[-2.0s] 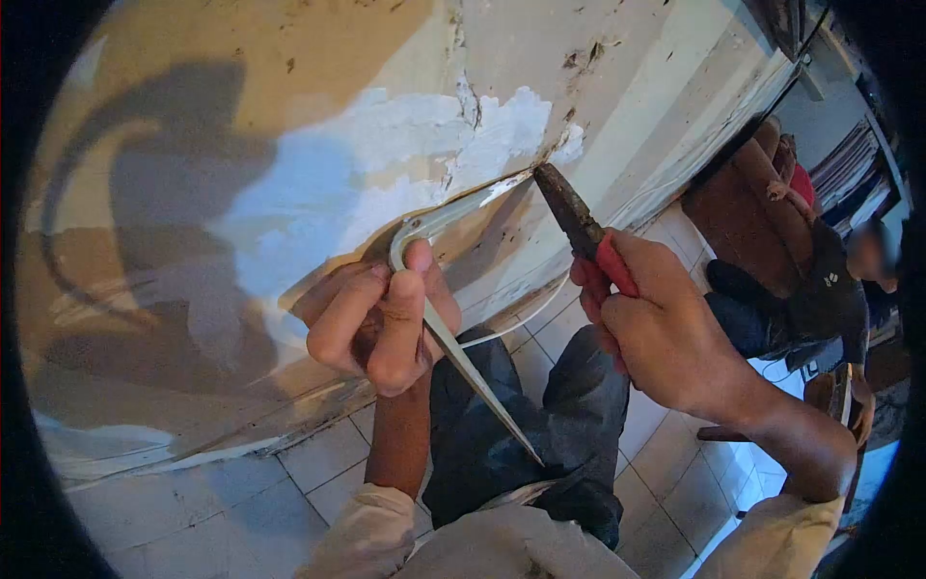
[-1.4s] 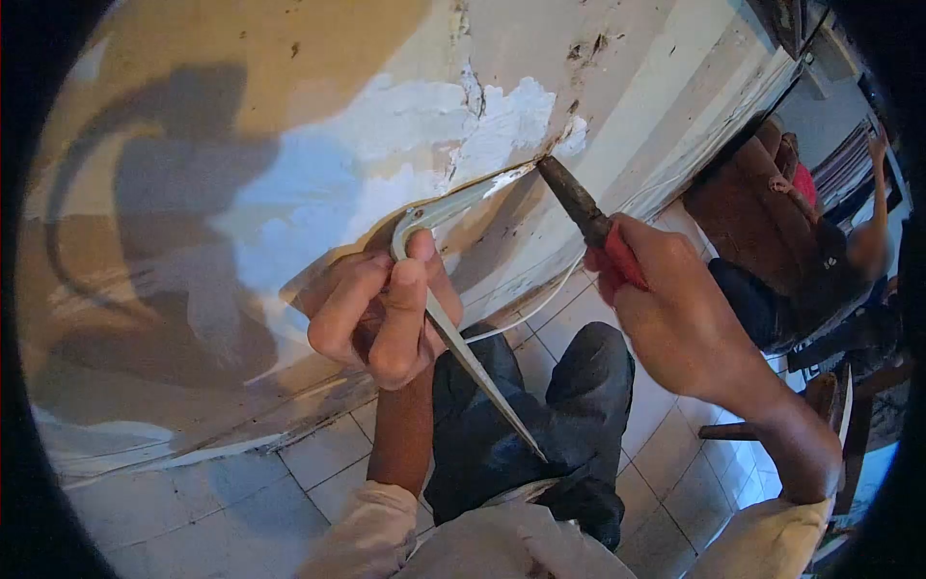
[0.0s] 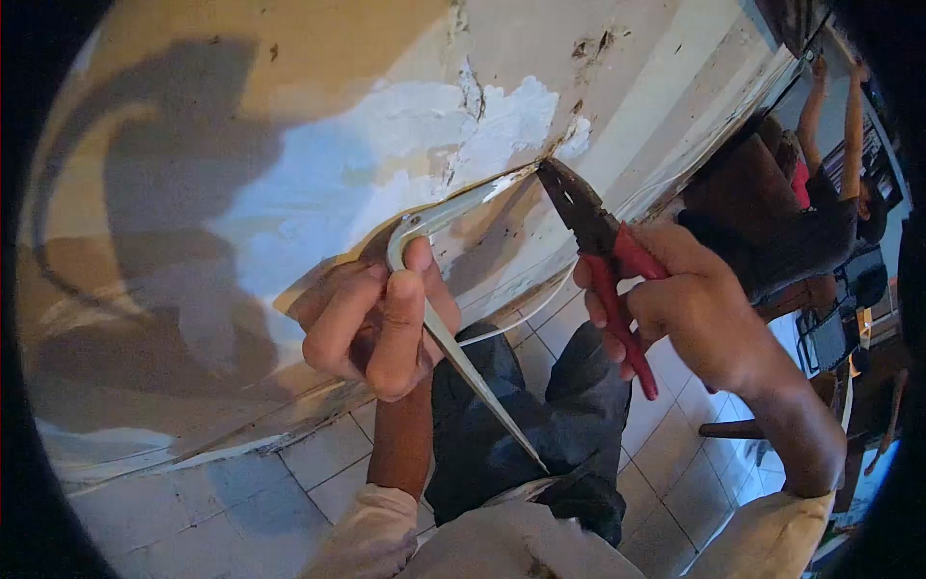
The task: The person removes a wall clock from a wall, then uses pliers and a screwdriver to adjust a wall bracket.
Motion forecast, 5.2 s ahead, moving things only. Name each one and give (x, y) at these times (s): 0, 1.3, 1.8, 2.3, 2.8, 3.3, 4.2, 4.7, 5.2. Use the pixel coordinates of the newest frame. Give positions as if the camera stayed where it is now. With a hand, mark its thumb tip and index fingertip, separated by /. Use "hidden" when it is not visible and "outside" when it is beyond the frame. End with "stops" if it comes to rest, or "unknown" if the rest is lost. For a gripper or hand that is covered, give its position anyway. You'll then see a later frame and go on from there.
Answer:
red-handled pliers: (599, 234) (612, 232) (594, 237) (596, 241) (599, 238) (599, 254) (585, 242) (596, 243) (594, 236)
right hand: (636, 311)/(593, 272) (649, 293)/(614, 264) (640, 310)/(586, 272) (627, 310)/(589, 281) (643, 296)/(605, 259) (635, 317)/(588, 291) (613, 305)/(581, 302) (624, 295)/(593, 276) (629, 295)/(591, 268)

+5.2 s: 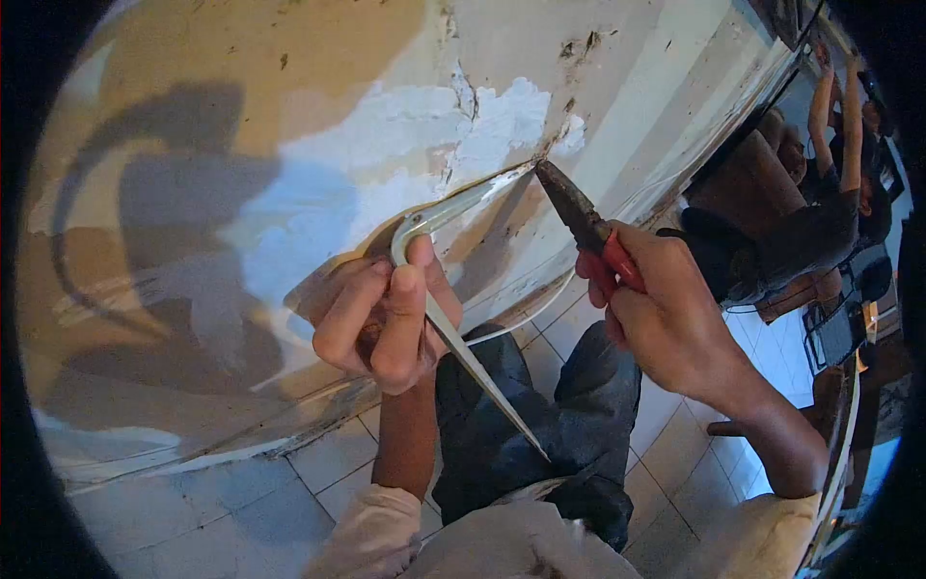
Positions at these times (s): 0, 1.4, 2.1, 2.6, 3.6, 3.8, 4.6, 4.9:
red-handled pliers: (598, 237) (630, 490) (608, 428) (688, 440) (739, 471) (760, 485) (661, 312) (623, 288)
metal L-shaped shelf bracket: (402, 237) hidden hidden hidden hidden hidden (449, 243) (449, 243)
left hand: (426, 244)/(410, 270) (651, 478)/(638, 464) (615, 420)/(595, 432) (697, 430)/(677, 449) (745, 469)/(738, 466) (762, 488)/(757, 482) (657, 340)/(651, 332) (498, 295)/(426, 307)
right hand: (633, 295)/(595, 269) (783, 575)/(787, 570) unknown

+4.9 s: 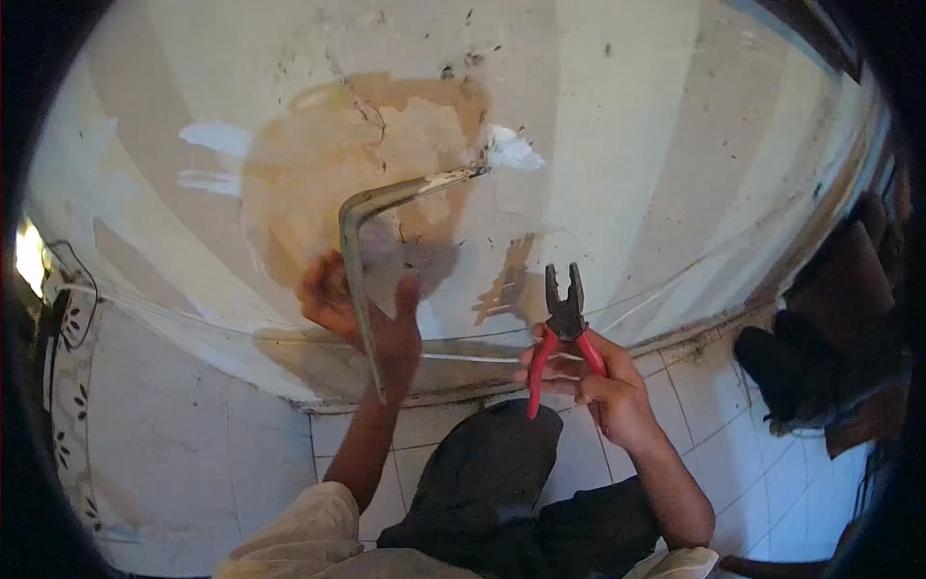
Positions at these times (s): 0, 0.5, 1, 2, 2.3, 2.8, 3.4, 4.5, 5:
red-handled pliers: (566, 321) (532, 244) (530, 231) (486, 224) (489, 227) (485, 233) (496, 222) (476, 210) (503, 215)
metal L-shaped shelf bracket: (350, 213) (347, 209) (347, 207) (351, 201) (349, 203) (338, 205) (342, 199) (354, 183) (362, 189)
left hand: (406, 272)/(347, 259) (369, 214)/(354, 218) (379, 220)/(357, 211) (375, 218)/(339, 227) (385, 216)/(341, 217) (371, 220)/(334, 225) (368, 210)/(339, 216) (385, 207)/(350, 203) (385, 199)/(359, 206)
right hand: (580, 394)/(542, 334) (558, 315)/(531, 258) (545, 297)/(534, 254) (473, 294)/(486, 271) (478, 303)/(486, 277) (472, 297)/(491, 280) (479, 285)/(508, 261) (462, 290)/(474, 257) (508, 255)/(504, 265)

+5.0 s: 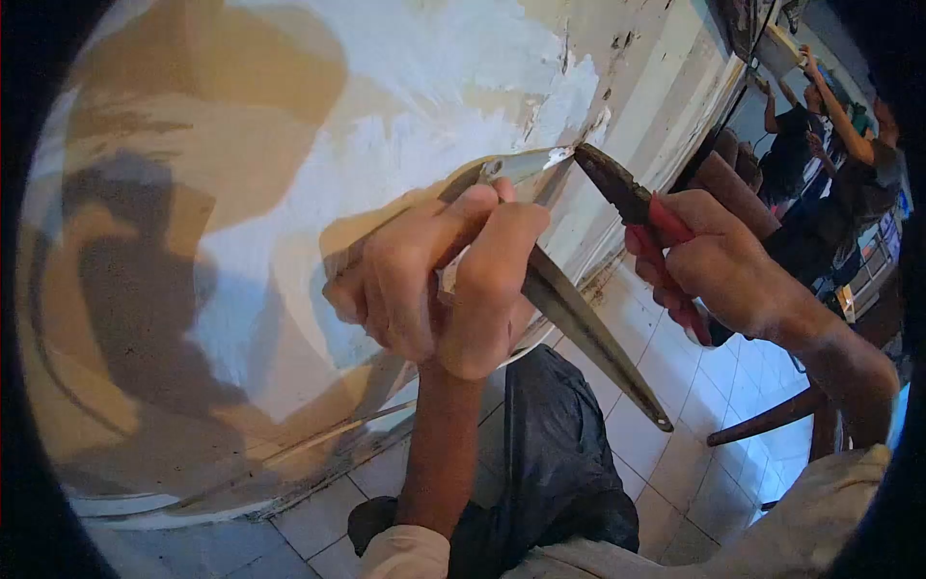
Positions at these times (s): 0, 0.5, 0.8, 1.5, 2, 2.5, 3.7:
left hand: (502, 196)/(511, 209) (501, 179)/(515, 187) (493, 181)/(504, 190) (511, 188)/(518, 191) (495, 185)/(502, 193) (492, 187)/(502, 193) (514, 179)/(524, 184)
right hand: (669, 246)/(653, 257) (669, 265)/(638, 248) (661, 247)/(638, 240) (670, 264)/(620, 240) (693, 268)/(626, 240) (684, 264)/(619, 244) (676, 266)/(635, 242)

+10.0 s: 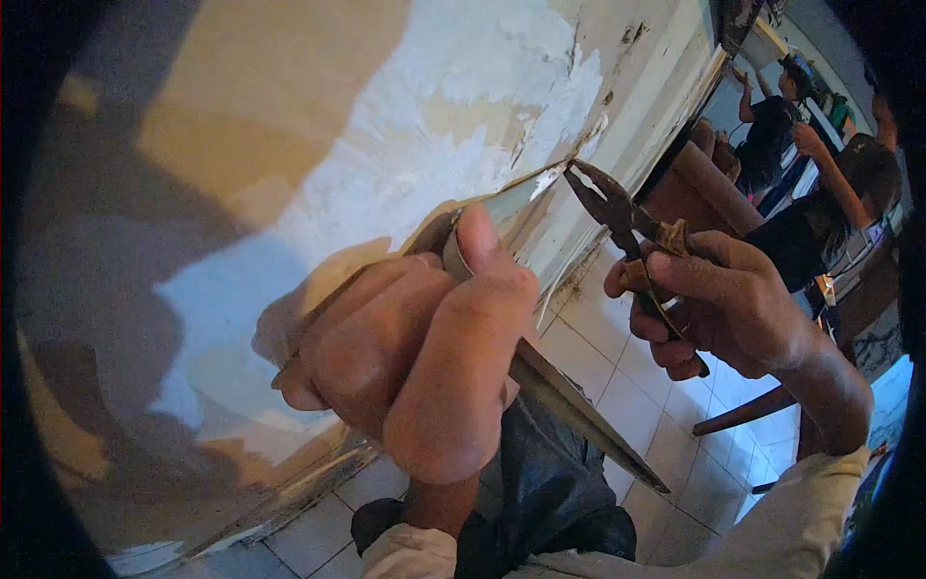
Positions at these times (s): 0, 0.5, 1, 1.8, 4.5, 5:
yellow and black pliers: (628, 221) (648, 228) (620, 235) (618, 241) hidden hidden
metal L-shaped shelf bracket: (454, 243) (442, 267) (470, 228) (469, 276) hidden (450, 167)
left hand: (482, 228)/(482, 270) (471, 247)/(465, 291) (489, 211)/(499, 242) (495, 257)/(493, 294) unknown
right hand: (661, 251)/(625, 286) (658, 267)/(631, 269) (660, 282)/(621, 279) (652, 285)/(626, 287) unknown

